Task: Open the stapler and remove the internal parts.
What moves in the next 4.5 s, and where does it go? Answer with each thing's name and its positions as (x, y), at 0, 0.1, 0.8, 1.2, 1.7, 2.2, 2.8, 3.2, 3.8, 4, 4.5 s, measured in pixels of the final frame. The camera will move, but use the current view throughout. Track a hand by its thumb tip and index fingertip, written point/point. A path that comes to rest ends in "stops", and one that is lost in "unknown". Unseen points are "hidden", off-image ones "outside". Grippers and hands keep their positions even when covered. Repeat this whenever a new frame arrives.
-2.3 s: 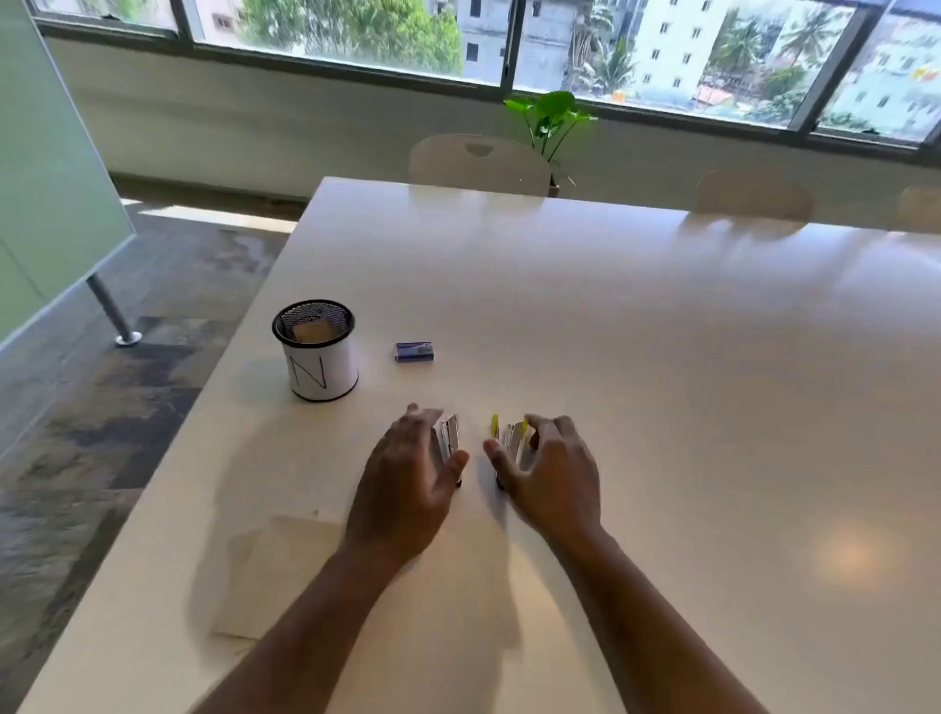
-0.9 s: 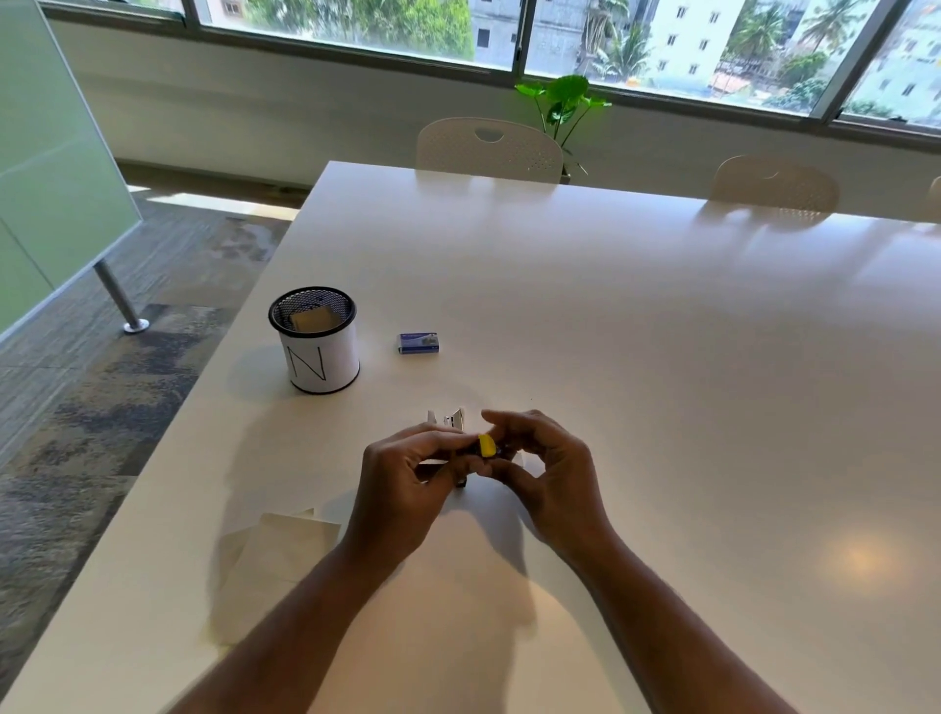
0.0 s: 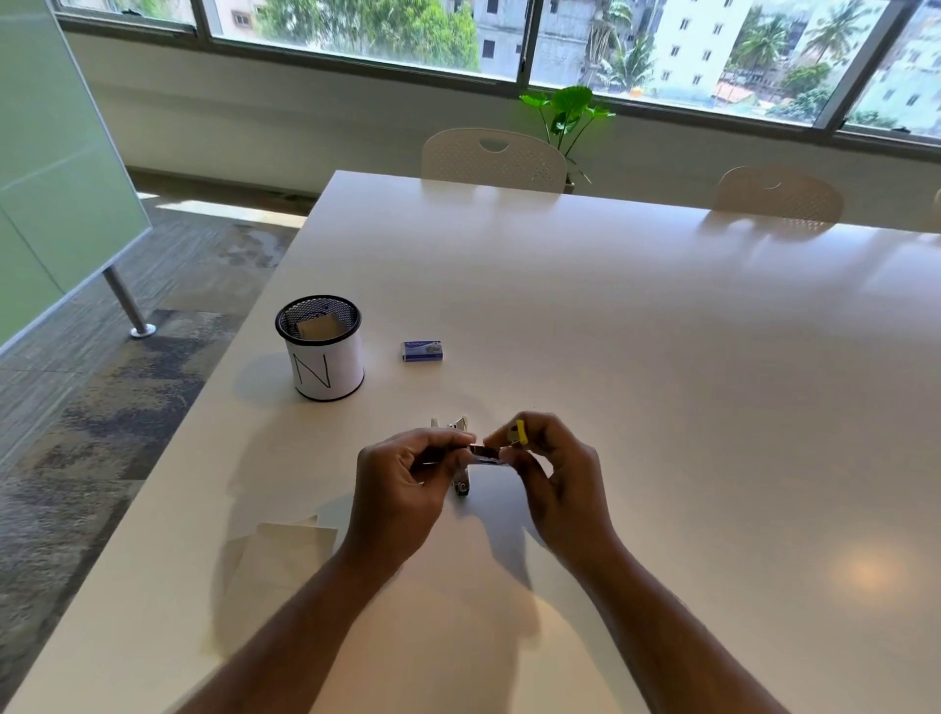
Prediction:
metal stapler with yellow tips: (493, 448) (489, 447) (517, 434) (513, 435) (517, 452) (523, 457) (521, 456) (521, 459) (520, 454) (519, 451) (524, 461)
left hand: (469, 454)/(470, 435) (463, 453)/(464, 431) (457, 451)/(462, 426) (453, 447)/(455, 423) (470, 456)/(475, 431) (480, 463)/(483, 438) (480, 465)/(475, 441) stops
right hand: (505, 446)/(505, 440) (502, 446)/(504, 438) (570, 409)/(569, 393) (559, 417)/(566, 398) (482, 448)/(497, 432) (484, 449)/(503, 453) (494, 446)/(502, 444) (503, 447)/(503, 434) (518, 443)/(531, 449) (538, 441)/(543, 437) (469, 469)/(476, 455)

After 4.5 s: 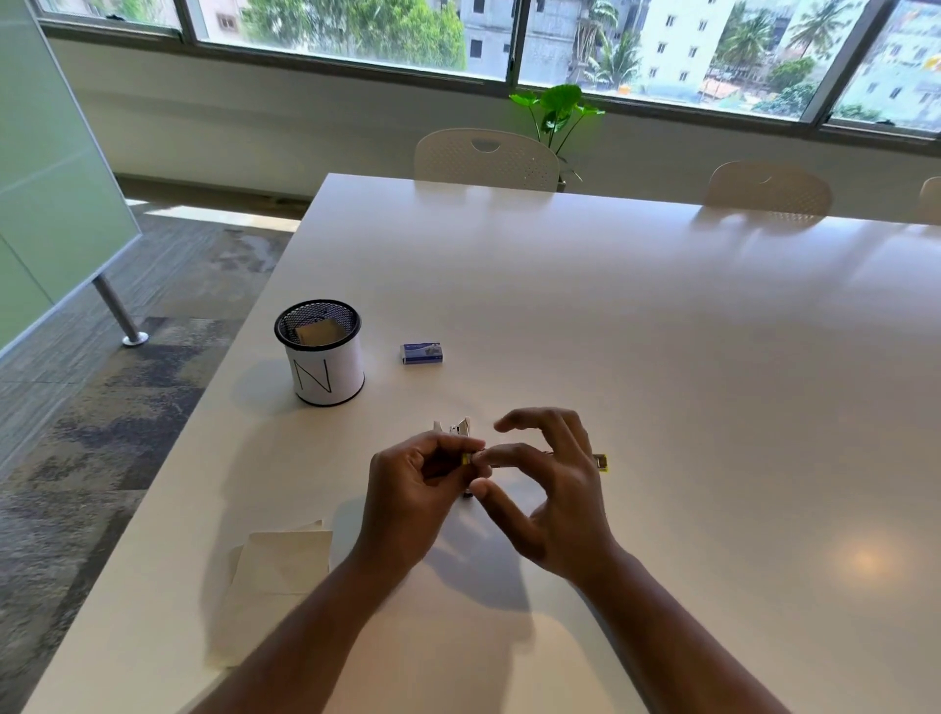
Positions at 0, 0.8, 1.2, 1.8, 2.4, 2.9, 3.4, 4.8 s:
metal stapler with yellow tips: (529, 461) (528, 461) (523, 457) (522, 457) (526, 457) (519, 455) (519, 452) (566, 510)
left hand: (478, 461)/(477, 440) (478, 459)/(477, 432) (482, 463)/(480, 432) (478, 463)/(474, 432) (474, 466)/(475, 435) (470, 463)/(469, 431) (466, 458)/(466, 427) (519, 526)/(516, 515)
right hand: (475, 470)/(482, 457) (487, 463)/(488, 453) (491, 453)/(489, 451) (490, 458)/(495, 444) (476, 471)/(483, 458) (490, 462)/(496, 456) (501, 460)/(505, 454) (565, 553)/(562, 492)

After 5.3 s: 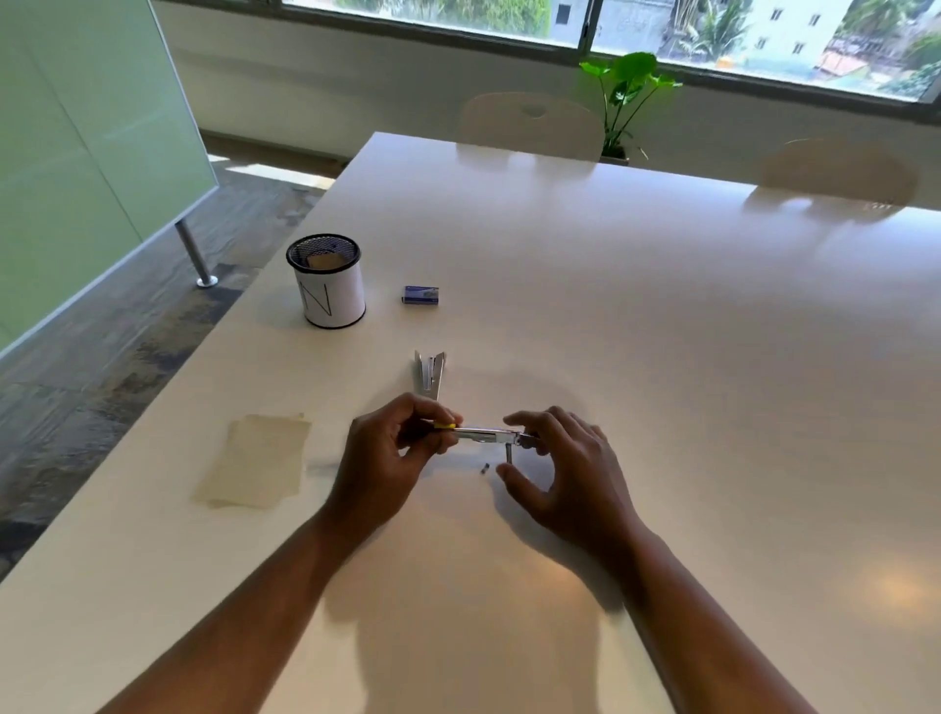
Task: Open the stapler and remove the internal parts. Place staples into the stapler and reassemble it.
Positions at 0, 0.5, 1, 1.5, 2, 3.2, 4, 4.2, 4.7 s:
metal stapler with yellow tips: (506, 437) (505, 441) (536, 416) stops
tiny dark clump of staples: (485, 468) (485, 468) (485, 468) (485, 468) (485, 468) (379, 385) hidden hidden hidden
left hand: (451, 432)/(453, 416) (450, 418)/(447, 419) (400, 413)/(385, 381) (393, 417)/(381, 375) (393, 415)/(380, 375) (335, 368)/(320, 333) (329, 362)/(316, 328) stops
right hand: (496, 466)/(506, 419) (507, 455)/(509, 432) (542, 433)/(540, 412) (539, 436)/(546, 408) (488, 470)/(481, 456) (383, 388)/(384, 384) (323, 238)/(327, 237) (329, 240)/(331, 237) (423, 298)/(422, 296)

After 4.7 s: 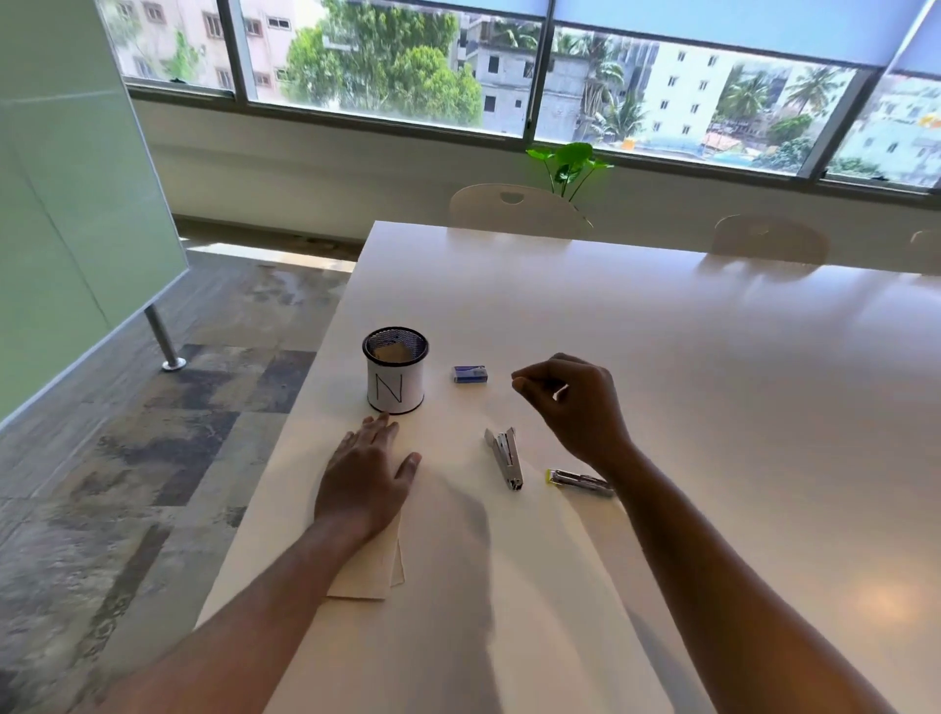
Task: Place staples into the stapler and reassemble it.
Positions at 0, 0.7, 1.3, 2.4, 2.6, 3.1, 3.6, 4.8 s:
metal stapler with yellow tips: (600, 484) (608, 486) (597, 539) (617, 577) stops
small blue staple box: (470, 374) (470, 374) (470, 374) (470, 374) (470, 374) (486, 376) (508, 406) (500, 404)
left hand: (413, 451)/(392, 418) (534, 492)/(536, 456) (561, 544)/(560, 521) (477, 440)/(474, 420) (474, 409)/(469, 384) (473, 386)/(458, 359) (499, 419)/(499, 392) (486, 411)/(490, 387)
right hand: (517, 384)/(516, 383) (607, 498)/(610, 472) (602, 545)/(600, 522) (556, 447)/(554, 441) (528, 412)/(528, 401) (494, 381)/(500, 357) (512, 417)/(518, 393) (524, 406)/(519, 385)

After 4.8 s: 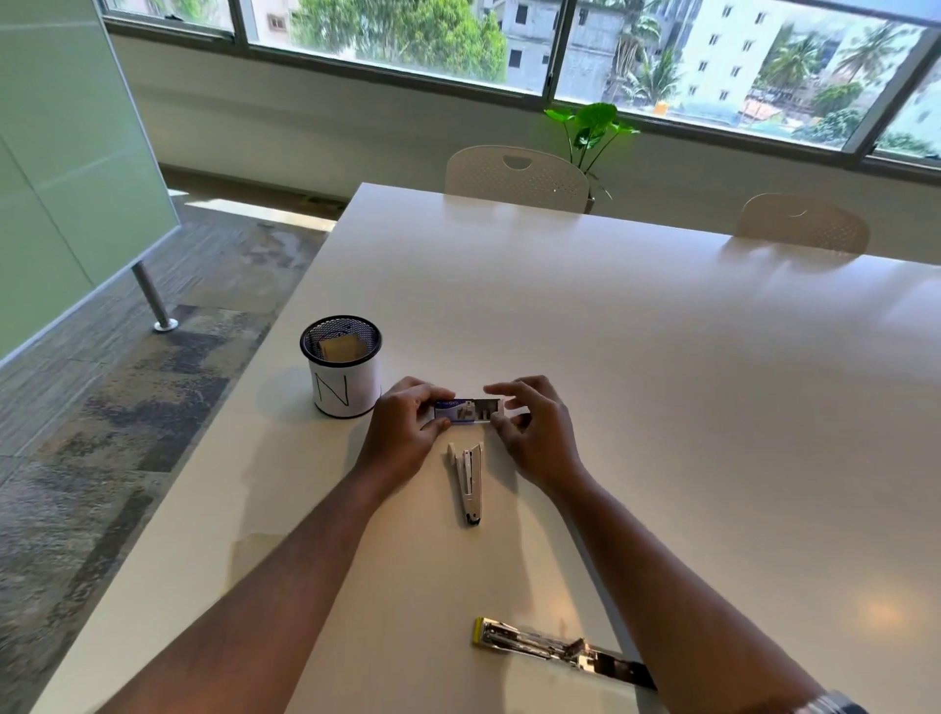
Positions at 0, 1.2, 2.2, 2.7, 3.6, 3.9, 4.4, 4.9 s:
small blue staple box: (465, 411) (462, 410) (464, 410) (460, 412) (448, 387) (457, 373) stops
short silver strip of staples: hidden (504, 406) (542, 509) stops
left hand: (445, 420)/(452, 392) (445, 420)/(451, 392) (445, 422)/(452, 394) (450, 422)/(457, 394) (431, 404)/(431, 372) (439, 405)/(430, 355) (429, 403)/(432, 360) (416, 425)/(434, 396)
right hand: (492, 415)/(487, 391) (508, 405)/(507, 403) (525, 413)/(520, 411) (485, 408)/(489, 410) (458, 395)/(468, 378) (469, 375)/(478, 360) (474, 384)/(487, 354) (557, 508)/(547, 485)

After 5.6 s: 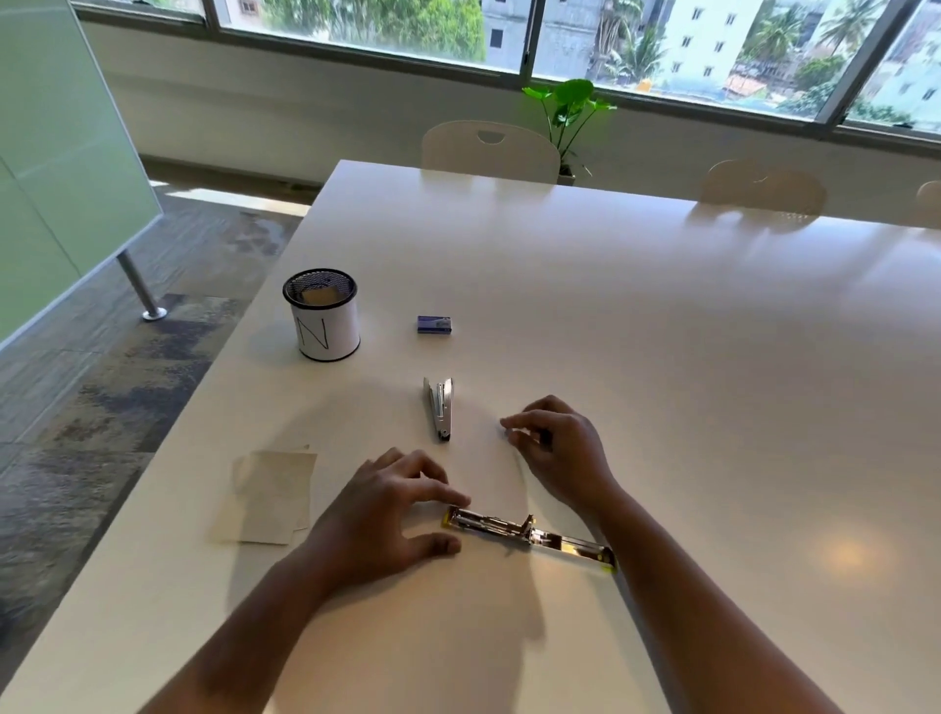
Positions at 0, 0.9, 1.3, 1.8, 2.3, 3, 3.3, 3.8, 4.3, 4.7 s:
metal stapler with yellow tips: (528, 536) (517, 540) (507, 553) stops
short silver strip of staples: (504, 428) (497, 479) (492, 509) (489, 544) (493, 546) (489, 544) (485, 545) (472, 546) hidden hidden
left hand: (464, 546)/(470, 496) (460, 556)/(445, 535) (454, 562)/(439, 541) (452, 562)/(440, 538) stops
right hand: (509, 436)/(502, 424) (526, 499)/(523, 481) (496, 517)/(494, 500) (486, 547)/(485, 536) (486, 552)/(484, 538) (481, 552)/(476, 528) (472, 564)/(476, 529) (465, 555)/(486, 546) (448, 581)/(457, 537) (509, 511)/(488, 492)

